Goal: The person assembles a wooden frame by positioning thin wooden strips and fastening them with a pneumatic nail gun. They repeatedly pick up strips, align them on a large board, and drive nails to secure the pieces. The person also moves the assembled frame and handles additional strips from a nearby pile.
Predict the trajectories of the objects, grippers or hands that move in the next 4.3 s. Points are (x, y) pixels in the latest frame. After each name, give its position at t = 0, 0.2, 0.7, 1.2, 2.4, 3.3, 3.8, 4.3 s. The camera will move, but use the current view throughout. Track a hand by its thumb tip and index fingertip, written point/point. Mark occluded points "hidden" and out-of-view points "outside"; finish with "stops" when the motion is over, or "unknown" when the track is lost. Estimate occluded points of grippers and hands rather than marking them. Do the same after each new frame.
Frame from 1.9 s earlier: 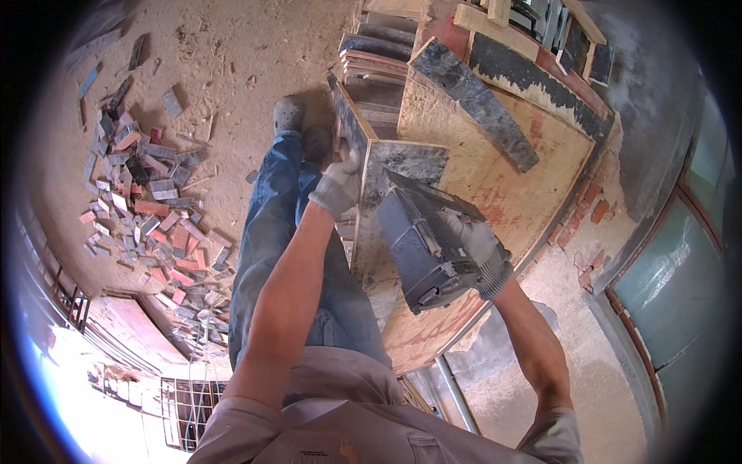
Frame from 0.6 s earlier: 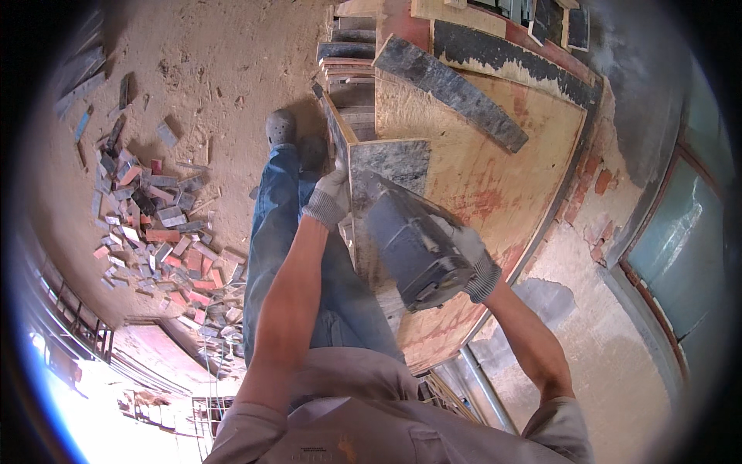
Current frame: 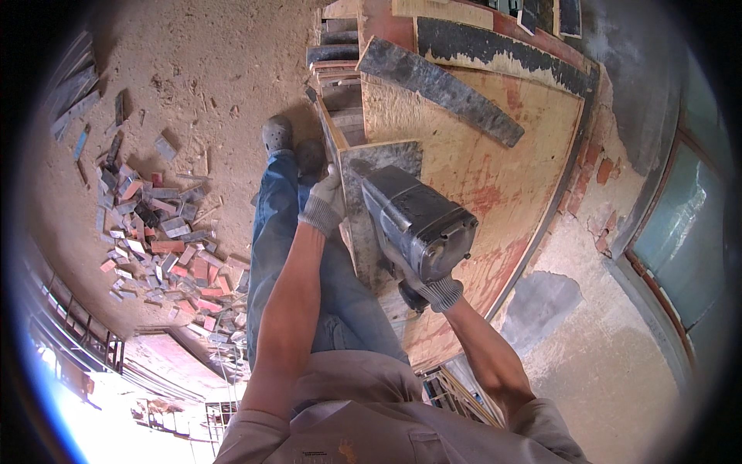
pneumatic nail gun: (415, 226) (419, 230) (411, 236) (417, 244) (463, 239) (445, 246) stops
long dark wooden frame: (366, 246) (368, 247) (365, 249) (388, 266) stops
short dark flat wooden strip: (444, 88) (444, 88) (444, 88) (444, 88) (510, 187) (423, 152) (427, 158) (431, 154)
left hand: (331, 165)/(350, 164) (332, 165)/(350, 163) (332, 169)/(353, 168) (282, 158)/(283, 153) (498, 234)/(521, 216) (343, 173)/(326, 159) (348, 178)/(334, 165) (346, 176)/(335, 165)
right hand: (393, 256)/(394, 244) (393, 254)/(395, 245) (392, 257)/(397, 242) (396, 275)/(397, 263) (440, 261)/(464, 236) (407, 175)/(411, 133) stops

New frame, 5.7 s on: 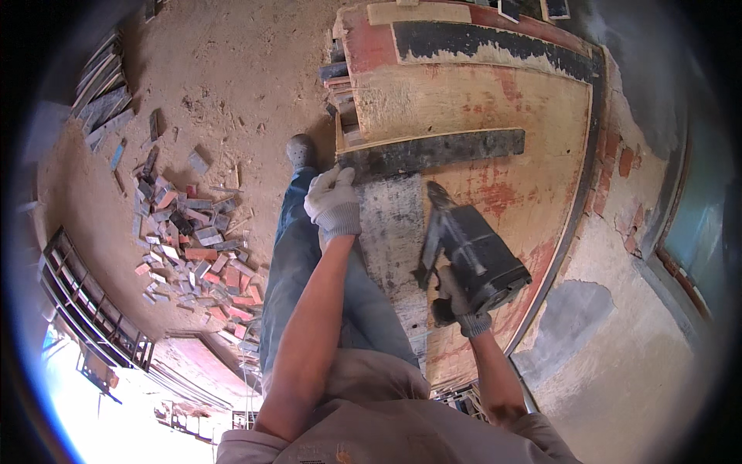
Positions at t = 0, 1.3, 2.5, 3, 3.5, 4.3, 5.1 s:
pneumatic nail gun: (473, 255) (416, 240) (458, 224) (463, 237) (447, 224) (440, 232) (403, 227)
long dark wooden frame: (399, 261) (399, 261) (405, 269) (405, 269) (394, 271) (393, 274) (392, 287)
short dark flat wooden strip: (431, 151) (431, 152) (452, 147) (441, 149) stops
left hand: (347, 172)/(337, 168) (321, 191)/(318, 176) (399, 179)/(383, 141) (349, 134)/(341, 131) (326, 138)/(329, 141) (332, 139)/(333, 137) (329, 142)/(331, 133)
right hand: (442, 276)/(442, 280) (394, 276)/(400, 247) (422, 240)/(429, 226) (425, 252)/(428, 244) (418, 249)/(417, 239) (411, 253)/(411, 236) (395, 259)/(406, 231)

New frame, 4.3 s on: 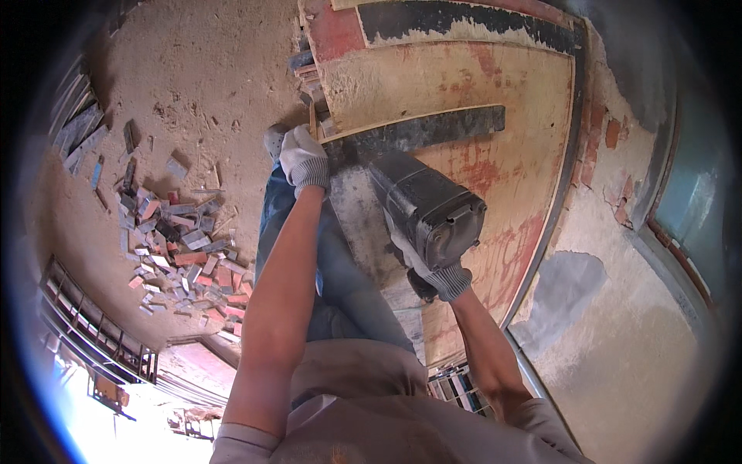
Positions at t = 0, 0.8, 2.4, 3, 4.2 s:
pneumatic nail gun: (424, 215) (386, 213) (347, 379) (271, 381) (443, 375)
left hand: (305, 131)/(306, 128) (302, 134)/(304, 123) (219, 223)/(219, 219) (331, 276)/(339, 267) (358, 358)/(343, 344)
right hand: (396, 239)/(395, 222) (380, 248)/(389, 217) (325, 378)/(324, 383) (263, 375)/(262, 373) (442, 372)/(439, 374)

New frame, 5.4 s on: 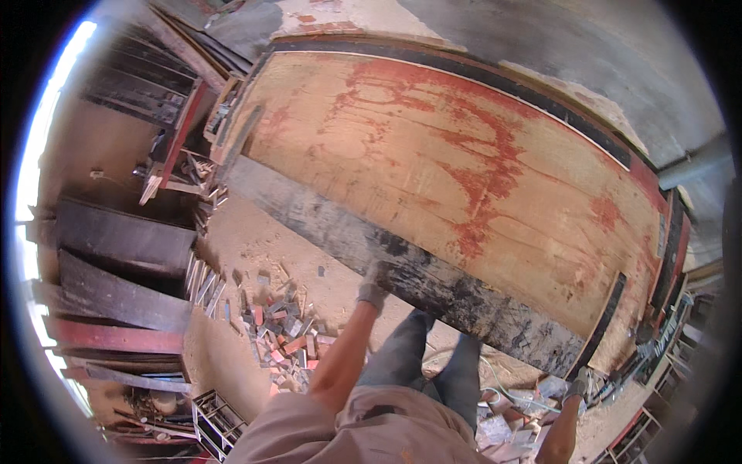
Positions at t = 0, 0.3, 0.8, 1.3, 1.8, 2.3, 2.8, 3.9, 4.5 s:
long dark wooden frame: (400, 264) (436, 259) (511, 135) (522, 98) outside stops
short dark flat wooden strip: (241, 139) hidden hidden hidden (270, 39) stops
left hand: (376, 260)/(385, 261) (351, 228)/(358, 225) (362, 63)/(371, 66) (400, 17)/(404, 19) (471, 128)/(472, 132) (342, 371)/(344, 375) (269, 323)/(273, 322) (181, 212)/(181, 214) (180, 202)/(183, 206)
right hand: (589, 365)/(582, 367) (631, 370)/(633, 362) (682, 216)/(676, 223) (691, 179)/(687, 179) (691, 261)/(684, 269) (562, 242)/(567, 247) (353, 219)/(351, 216) (202, 187)/(211, 182) (183, 194)/(192, 193)

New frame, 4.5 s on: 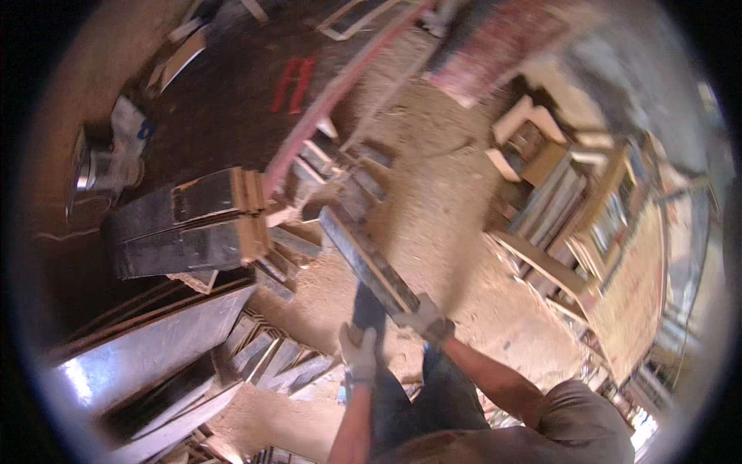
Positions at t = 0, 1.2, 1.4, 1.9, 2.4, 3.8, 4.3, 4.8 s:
long dark wooden frame: (692, 255) (692, 255) (692, 255) (692, 255) (692, 255) (676, 375) stops
L-profile wooden strip: (373, 264) (622, 415) (617, 417) (625, 408) (637, 409) (636, 391) stops
narrow gray wooden strip: (354, 255) (638, 283) stops
left hand: (374, 329)/(350, 320) (630, 357)/(627, 353) (619, 418)/(618, 414) (629, 406)/(629, 403) (657, 383)/(660, 375) (640, 395)/(644, 391) stops
right hand: (394, 315)/(409, 301) (600, 439)/(598, 434) (594, 435)/(592, 430) (618, 430)/(627, 427) (634, 407)/(639, 406) (634, 391)/(640, 382) stops

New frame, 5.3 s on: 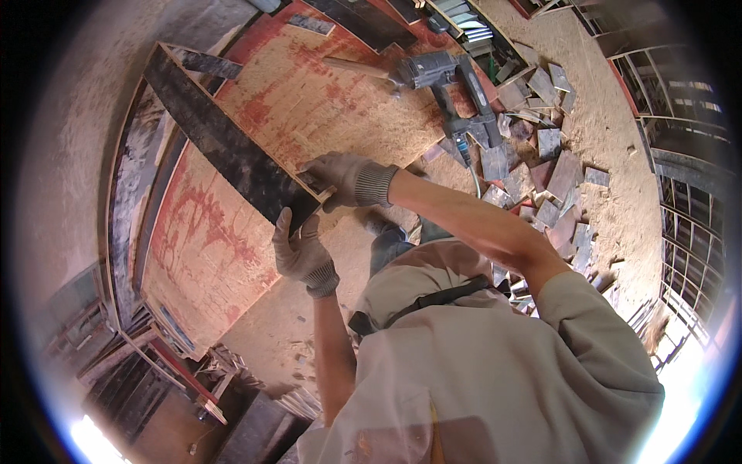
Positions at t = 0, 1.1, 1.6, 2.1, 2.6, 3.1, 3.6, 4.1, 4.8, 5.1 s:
pneumatic nail gun: (443, 86) (441, 75) (458, 164) (415, 190) (402, 206) (375, 212) (364, 178) (255, 122) (233, 150) (230, 139)
long dark wooden frame: (137, 162) (134, 156) (113, 229) (123, 240) (126, 242) (127, 252) (122, 254) (212, 177) (273, 196) (273, 197)
L-profile wooden strip: (315, 188) (327, 182) hidden hidden hidden hidden hidden hidden (318, 165) (317, 169)
left hand: (311, 222)/(286, 214) (311, 229)/(292, 221) (329, 207)/(307, 203) (330, 204)/(308, 199) (327, 204)/(308, 199) (329, 206)/(306, 200) (328, 211)/(302, 203) (322, 229)/(305, 232) (314, 224)/(298, 182) (307, 213)/(293, 198)
right hand: (326, 209)/(308, 171) (447, 95)/(460, 83) (474, 219)/(498, 236) (445, 254)/(446, 256) (421, 265)/(420, 273) (404, 274)/(412, 280) (403, 247)/(420, 256) (332, 145)/(353, 125) (280, 123)/(291, 85) (279, 109)/(291, 79)

